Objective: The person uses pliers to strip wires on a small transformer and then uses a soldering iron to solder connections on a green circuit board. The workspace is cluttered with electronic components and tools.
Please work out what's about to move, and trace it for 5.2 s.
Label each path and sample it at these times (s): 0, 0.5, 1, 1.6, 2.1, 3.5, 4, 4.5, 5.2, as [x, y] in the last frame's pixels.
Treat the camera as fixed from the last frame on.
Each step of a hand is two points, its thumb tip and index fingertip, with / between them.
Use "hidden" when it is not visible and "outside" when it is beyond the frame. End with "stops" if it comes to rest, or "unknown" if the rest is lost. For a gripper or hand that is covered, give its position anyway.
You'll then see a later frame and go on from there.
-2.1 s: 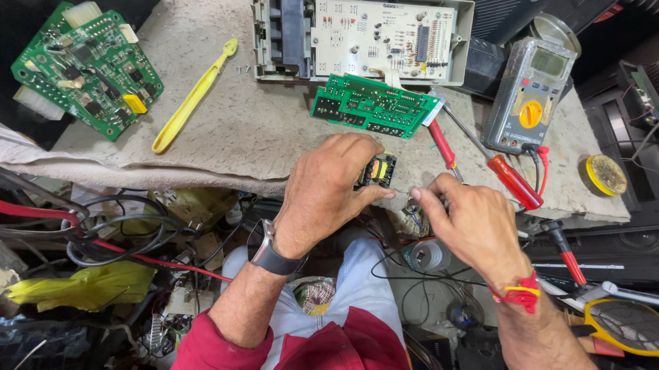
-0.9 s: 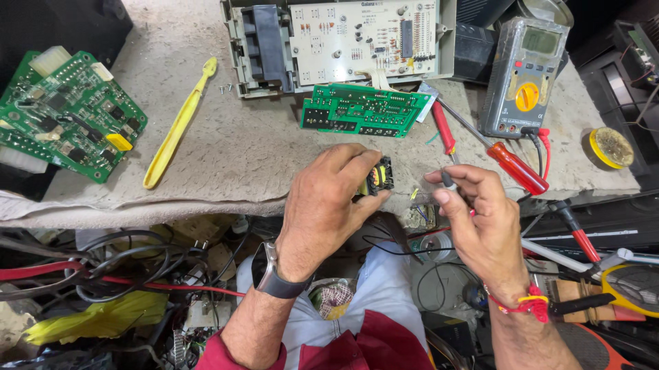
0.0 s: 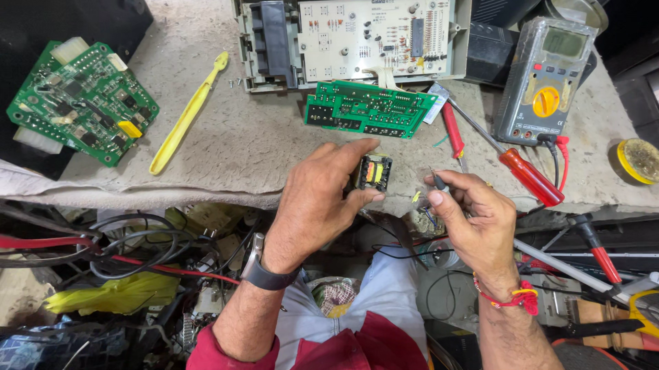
small transformer with yellow tape: [374, 173] [378, 177] [383, 176] [389, 177] [393, 178] [401, 176] [404, 181] stops
black multimeter probe: [440, 183] [439, 185] [439, 184] [437, 187] [407, 299] [412, 327] stops
left hand: [378, 199]/[372, 141] [378, 201]/[381, 143] [381, 202]/[388, 130] [372, 200]/[396, 155] [376, 198]/[395, 149] [407, 204]/[385, 156] [388, 200]/[401, 152] [382, 200]/[404, 160] [386, 202]/[399, 160]
right hand: [434, 193]/[436, 174] [431, 195]/[436, 174] [431, 194]/[436, 175] [425, 195]/[435, 174] [391, 304]/[384, 292] [382, 290]/[390, 303] [379, 287]/[389, 303] [378, 284]/[390, 300] [377, 280]/[390, 296]

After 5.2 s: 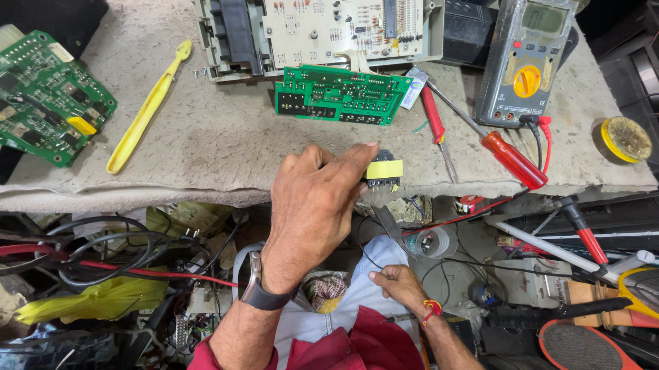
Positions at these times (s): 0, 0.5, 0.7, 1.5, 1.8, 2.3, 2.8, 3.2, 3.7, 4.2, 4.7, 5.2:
small transformer with yellow tape: [384, 171] [381, 164] [383, 164] [381, 160] [380, 157] [381, 154] [378, 141] [377, 144] [375, 141] [376, 154] [378, 163] [379, 164]
left hand: [363, 191]/[374, 146] [372, 199]/[371, 128] [374, 199]/[380, 135] [377, 190]/[373, 131] [376, 183]/[372, 124] [378, 176]/[374, 118] [379, 162]/[362, 122] [362, 165]/[360, 127] [375, 163]/[357, 128] [360, 176]/[359, 144] [362, 191]/[361, 155] [370, 197]/[360, 150]
right hand: [366, 272]/[380, 287] [368, 265]/[378, 282] [368, 265]/[378, 281] [366, 262]/[378, 278] [364, 262]/[376, 278] [364, 260]/[374, 276] [364, 260]/[373, 275] [364, 260]/[375, 276] [365, 259]/[375, 275] [365, 257]/[376, 274] [364, 269]/[368, 271] [467, 145]/[479, 135]

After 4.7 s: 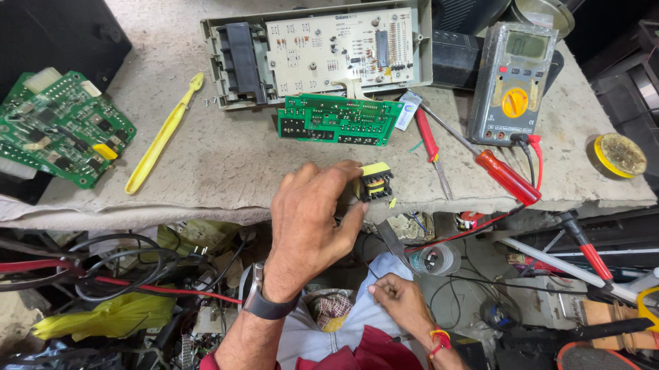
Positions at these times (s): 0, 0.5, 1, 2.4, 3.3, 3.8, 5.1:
small transformer with yellow tape: [374, 182] [374, 183] [376, 188] [374, 182] hidden hidden [533, 130]
red-handled blade tool: [431, 150] [431, 150] [427, 141] [478, 152] outside outside [406, 126]
green circuit board with ribbon cable: [339, 120] [339, 120] [339, 120] [339, 120] [339, 120] [339, 120] [357, 126]
left hand: [359, 209]/[357, 175] [367, 215]/[355, 170] [371, 218]/[365, 162] [376, 207]/[362, 160] [597, 165]/[596, 149] [570, 167]/[591, 136] [306, 127]/[289, 117]
right hand: [368, 287]/[372, 289] [459, 164]/[470, 154] [414, 149]/[432, 126] [489, 149]/[484, 151] outside outside/[658, 254] [412, 130]/[443, 105]

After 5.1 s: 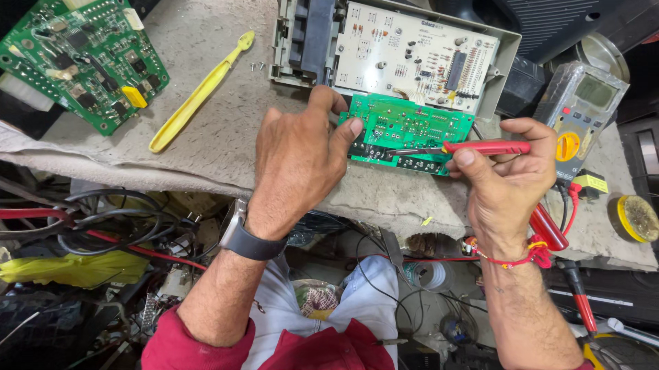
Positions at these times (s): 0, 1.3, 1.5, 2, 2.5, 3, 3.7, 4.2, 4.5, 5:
red-handled blade tool: [460, 148] [451, 159] [443, 163] [447, 158] [446, 159] [446, 159] [443, 161] [445, 159] [446, 160] [439, 163]
right hand: [463, 154]/[501, 135] [451, 160]/[486, 154] [445, 163]/[480, 156] [448, 161]/[483, 154] [446, 160]/[483, 155] [450, 160]/[485, 158] [445, 161]/[482, 157] [444, 161]/[479, 157] [447, 159]/[482, 157] [439, 163]/[474, 159]

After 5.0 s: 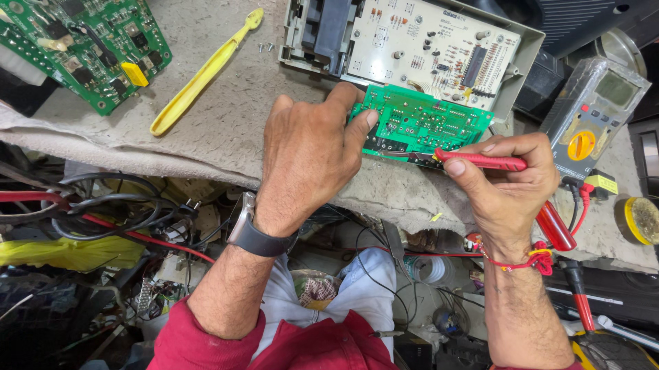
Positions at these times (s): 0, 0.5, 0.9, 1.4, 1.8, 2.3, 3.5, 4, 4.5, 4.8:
red-handled blade tool: [452, 158] [455, 156] [456, 155] [443, 161] [458, 151] [462, 147] [465, 145] [459, 149] [464, 146] [455, 147]
right hand: [452, 158]/[490, 156] [455, 158]/[491, 154] [455, 158]/[491, 154] [447, 160]/[486, 156] [459, 152]/[497, 152] [462, 151]/[500, 148] [469, 146]/[506, 149] [463, 151]/[501, 150] [468, 147]/[504, 149] [460, 149]/[496, 149]

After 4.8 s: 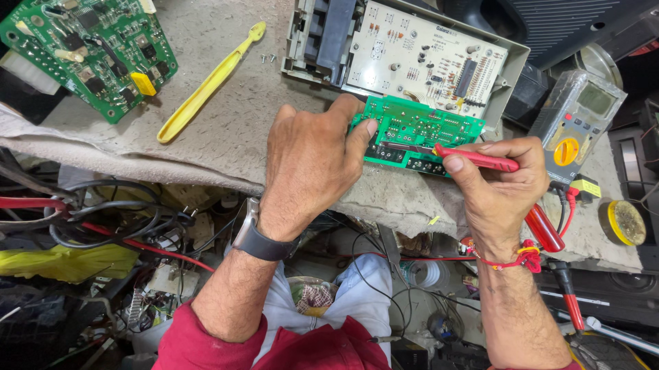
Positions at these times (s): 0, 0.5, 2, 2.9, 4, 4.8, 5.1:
red-handled blade tool: [450, 154] [457, 150] [466, 194] [409, 220] [410, 220] [401, 212] [403, 210]
left hand: [372, 126]/[360, 116] [372, 127]/[360, 115] [368, 126]/[360, 115] [369, 143]/[383, 109] stops
right hand: [454, 156]/[488, 156] [461, 152]/[494, 153] [465, 200]/[495, 209] [415, 236]/[418, 223] [415, 238]/[420, 226] [410, 228]/[415, 215] [409, 226]/[415, 215]

